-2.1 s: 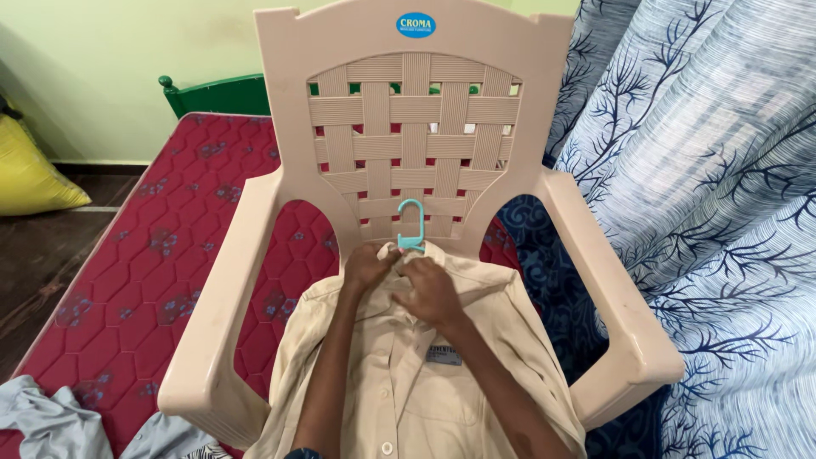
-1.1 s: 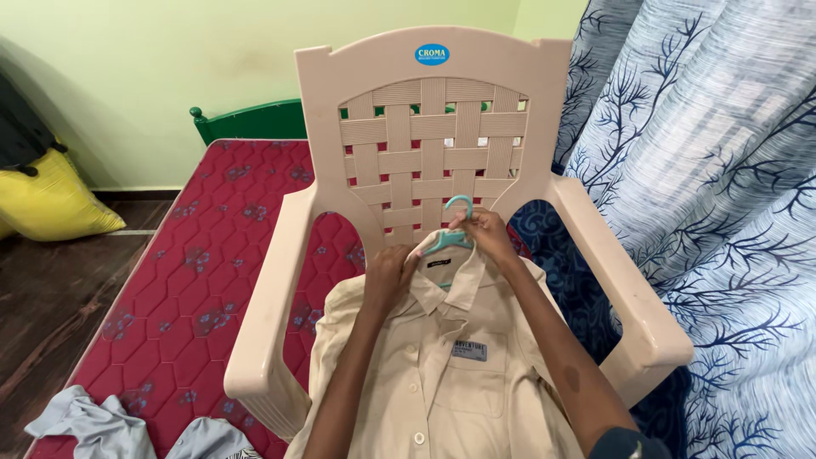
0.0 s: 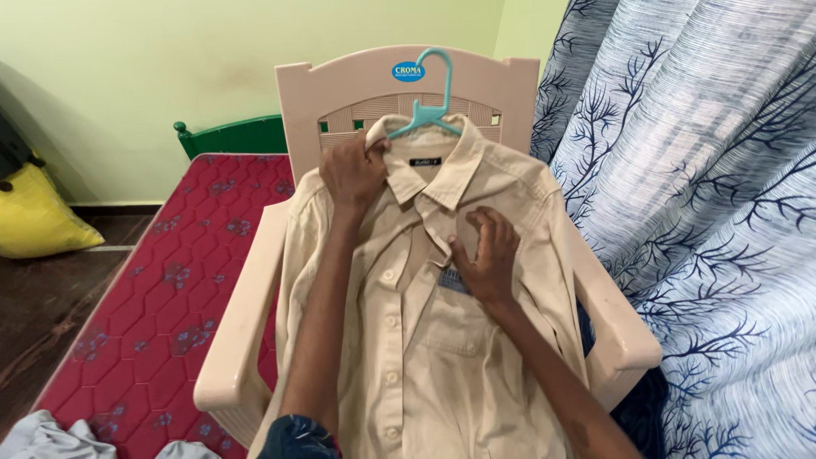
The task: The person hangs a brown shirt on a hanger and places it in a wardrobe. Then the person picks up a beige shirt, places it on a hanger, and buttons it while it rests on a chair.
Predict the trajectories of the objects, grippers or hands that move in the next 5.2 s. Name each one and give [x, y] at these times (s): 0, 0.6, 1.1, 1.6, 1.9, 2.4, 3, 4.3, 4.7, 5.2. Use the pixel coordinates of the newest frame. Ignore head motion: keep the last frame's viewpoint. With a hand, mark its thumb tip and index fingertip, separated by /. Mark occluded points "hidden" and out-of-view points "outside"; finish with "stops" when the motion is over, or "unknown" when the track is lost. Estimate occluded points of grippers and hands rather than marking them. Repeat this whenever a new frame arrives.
beige button-up shirt: [414, 312] [411, 336] [412, 342] [407, 361] [409, 356] [405, 356] [407, 353] [411, 350] stops
teal plastic hanger: [427, 116] [419, 222] [402, 229] stops
left hand: [380, 148]/[378, 152] [387, 236]/[380, 236] [401, 301]/[397, 299] [387, 300]/[384, 296] [386, 297]/[381, 297] [398, 318]/[396, 317] [399, 308]/[401, 304] [404, 300]/[406, 298] [410, 294]/[409, 300] [401, 295]/[401, 293]
right hand: [452, 239]/[471, 217] [421, 306]/[436, 290] [418, 307]/[430, 296] [433, 309]/[424, 308] [417, 309]/[418, 300] [422, 318]/[420, 309] [411, 309]/[408, 307] stops

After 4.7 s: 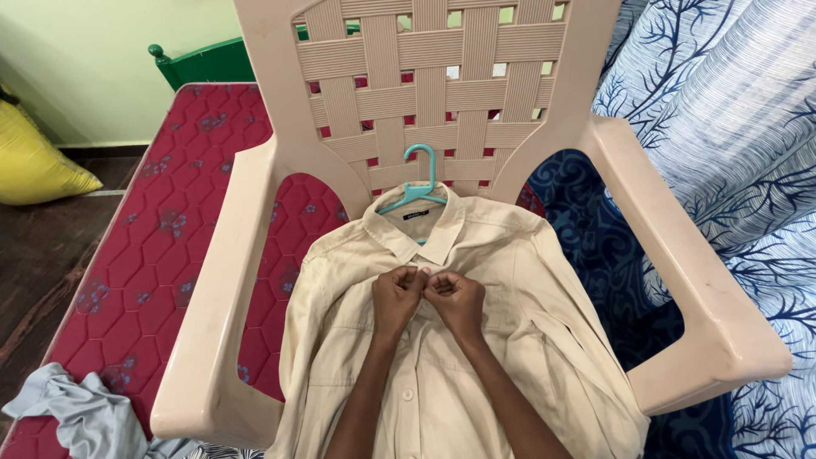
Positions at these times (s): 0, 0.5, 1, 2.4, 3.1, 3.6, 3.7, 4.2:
beige button-up shirt: [431, 334] [431, 335] [433, 333] [422, 348] [425, 347] stops
left hand: [427, 272]/[425, 277] [415, 272]/[415, 269] [414, 275]/[412, 266] [399, 311]/[395, 309] [405, 301]/[406, 296] [409, 307]/[410, 301] stops
right hand: [426, 284]/[430, 283] [425, 281]/[427, 279] [427, 282]/[431, 280] [413, 304]/[435, 300] [425, 289]/[418, 296] [427, 311]/[430, 310] [427, 313]/[434, 312] [417, 313]/[429, 310]

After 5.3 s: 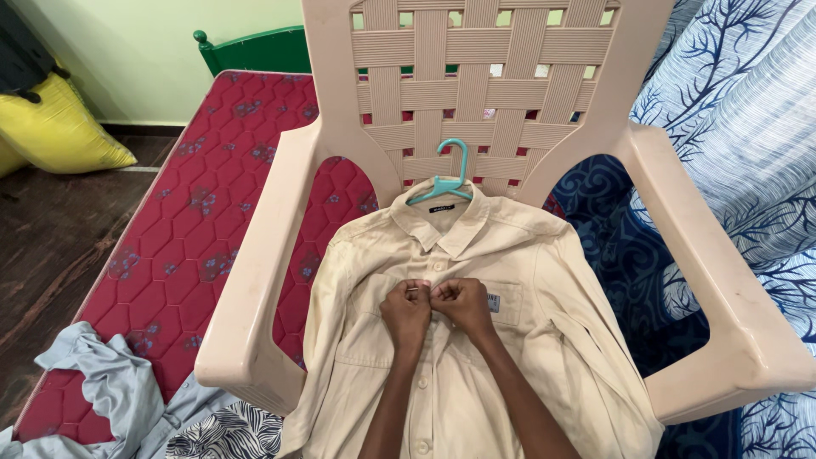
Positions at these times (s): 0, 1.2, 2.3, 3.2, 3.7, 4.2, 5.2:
beige button-up shirt: [446, 331] [444, 340] [442, 340] [445, 339] [444, 346] [451, 361] [458, 349]
left hand: [424, 283]/[421, 287] [421, 286]/[395, 279] [421, 282]/[394, 275] [416, 297]/[402, 278] [424, 341]/[419, 339] [427, 351]/[424, 353] [456, 330]/[452, 331]
right hand: [430, 298]/[434, 296] [436, 301]/[441, 301] [439, 287]/[434, 288] [430, 290]/[429, 296] [418, 319]/[444, 322] [462, 322]/[465, 336] [477, 309]/[488, 295]

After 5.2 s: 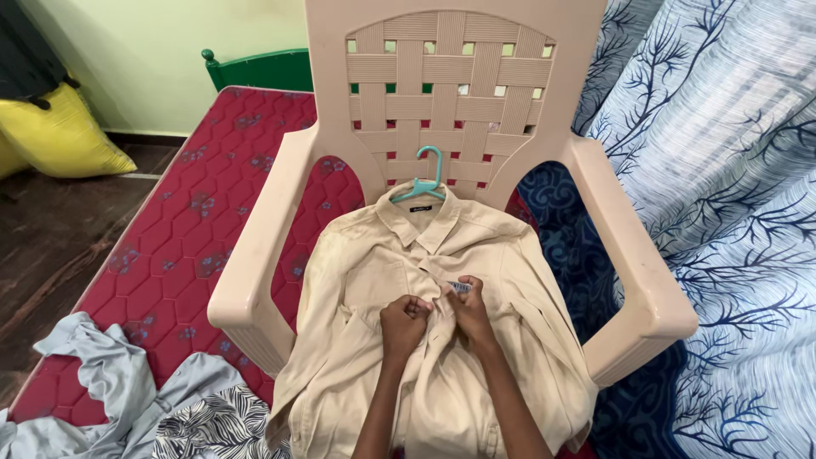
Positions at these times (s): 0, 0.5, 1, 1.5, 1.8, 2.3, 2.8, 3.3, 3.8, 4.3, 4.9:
left hand: [429, 304]/[425, 306] [434, 310]/[434, 308] [426, 308]/[431, 306] [432, 308]/[437, 308] [431, 307]/[434, 304] [435, 312]/[436, 307] [431, 312]/[436, 306] [426, 307]/[428, 290] [411, 315]/[413, 308] [422, 329]/[416, 322] [419, 318]/[418, 319]
right hand: [449, 290]/[459, 279] [452, 318]/[450, 318] [446, 315]/[450, 312] [440, 310]/[444, 311] [448, 306]/[442, 307] [450, 308]/[444, 309] [439, 311]/[440, 310] [427, 317]/[432, 308] [437, 319]/[434, 313] [433, 320]/[433, 320] [427, 326]/[437, 323]

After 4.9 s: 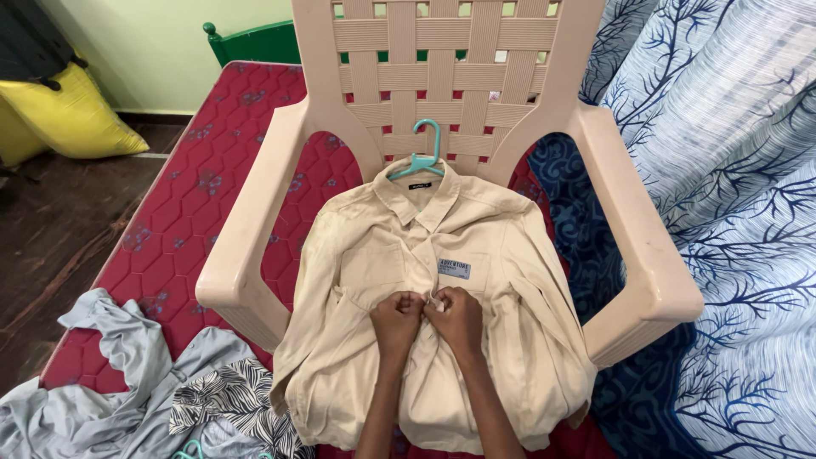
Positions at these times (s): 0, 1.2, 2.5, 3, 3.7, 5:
left hand: [420, 296]/[419, 297] [425, 295]/[423, 292] [416, 294]/[417, 294] [419, 288]/[418, 298] [413, 288]/[411, 287] [358, 263]/[338, 259]
right hand: [428, 304]/[438, 300] [432, 301]/[435, 300] [426, 303]/[430, 300] [420, 305]/[425, 304] [432, 301]/[428, 304] [507, 273]/[517, 262]

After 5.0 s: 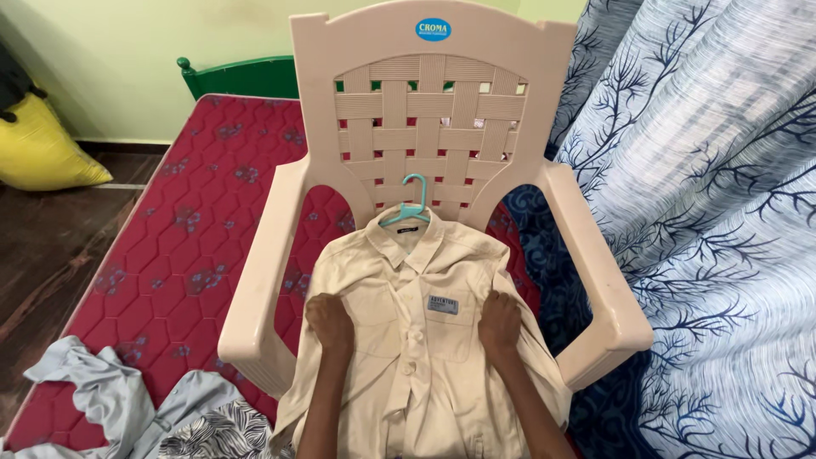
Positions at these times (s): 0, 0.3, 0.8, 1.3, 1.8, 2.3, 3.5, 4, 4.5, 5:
beige button-up shirt: [414, 342] [422, 337] [423, 321] [418, 361] [420, 352] stops
left hand: [340, 305]/[320, 301] [332, 274]/[326, 276] [325, 215]/[307, 206] [387, 309]/[389, 305] [405, 321]/[402, 314] [406, 313]/[403, 313] [406, 320]/[410, 314] [408, 313]/[408, 319] [395, 307]/[403, 316] [390, 307]/[395, 317]
right hand: [487, 307]/[495, 297] [503, 279]/[512, 273] [510, 225]/[518, 215] [420, 307]/[428, 301] [430, 313]/[431, 313] [427, 322]/[427, 316] [419, 320]/[417, 320] [411, 323]/[415, 323] [407, 323]/[409, 321] [403, 324]/[406, 321]

